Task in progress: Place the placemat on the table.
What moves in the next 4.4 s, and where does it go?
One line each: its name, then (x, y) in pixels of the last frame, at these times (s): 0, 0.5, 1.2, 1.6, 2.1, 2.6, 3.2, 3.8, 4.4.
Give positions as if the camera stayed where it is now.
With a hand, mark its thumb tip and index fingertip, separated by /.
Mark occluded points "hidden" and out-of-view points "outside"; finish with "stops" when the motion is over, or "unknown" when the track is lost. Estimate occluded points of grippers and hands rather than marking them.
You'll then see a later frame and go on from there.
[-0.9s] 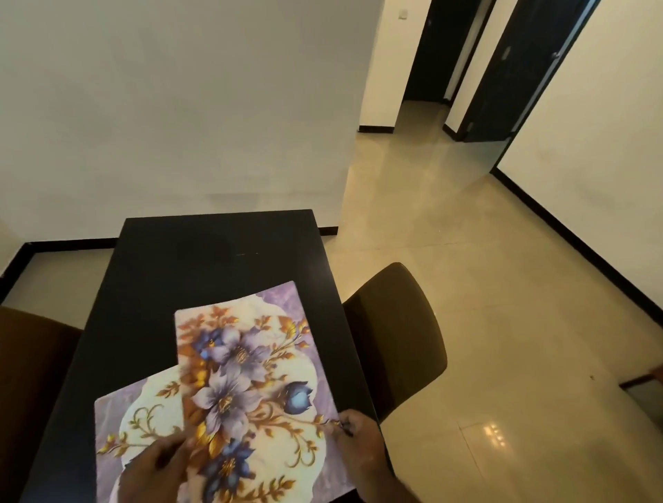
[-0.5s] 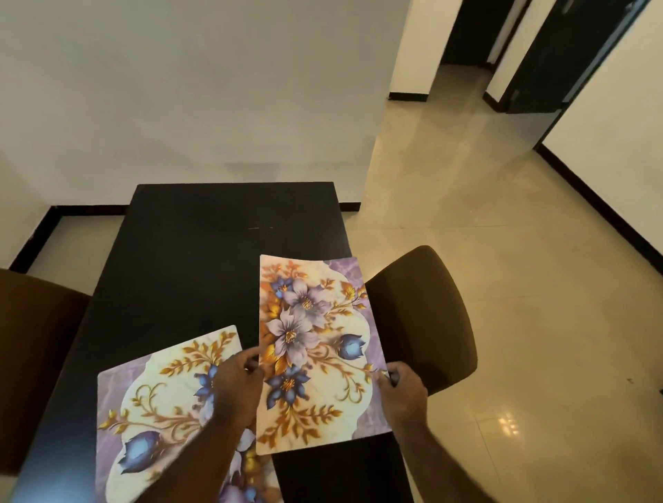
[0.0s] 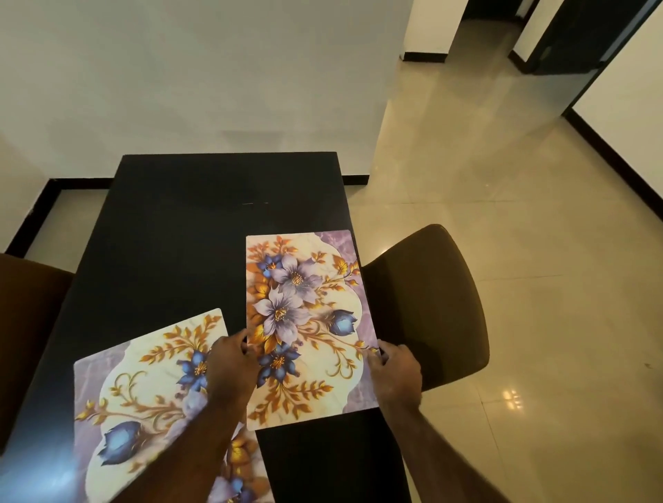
purple floral placemat: (166, 420) (166, 420) (166, 420) (166, 420) (135, 478) (96, 494) (71, 495) (93, 345) (97, 343)
left hand: (249, 342)/(255, 343) (254, 338)/(256, 342) (185, 409)/(170, 402) outside outside outside outside (10, 375)/(12, 375) (27, 383)/(26, 386)
right hand: (365, 348)/(377, 343) (367, 347)/(383, 342) (347, 382)/(364, 377) outside/(273, 467) outside/(253, 484) outside (180, 472)/(178, 474) (164, 358)/(166, 357) (174, 361)/(194, 354)

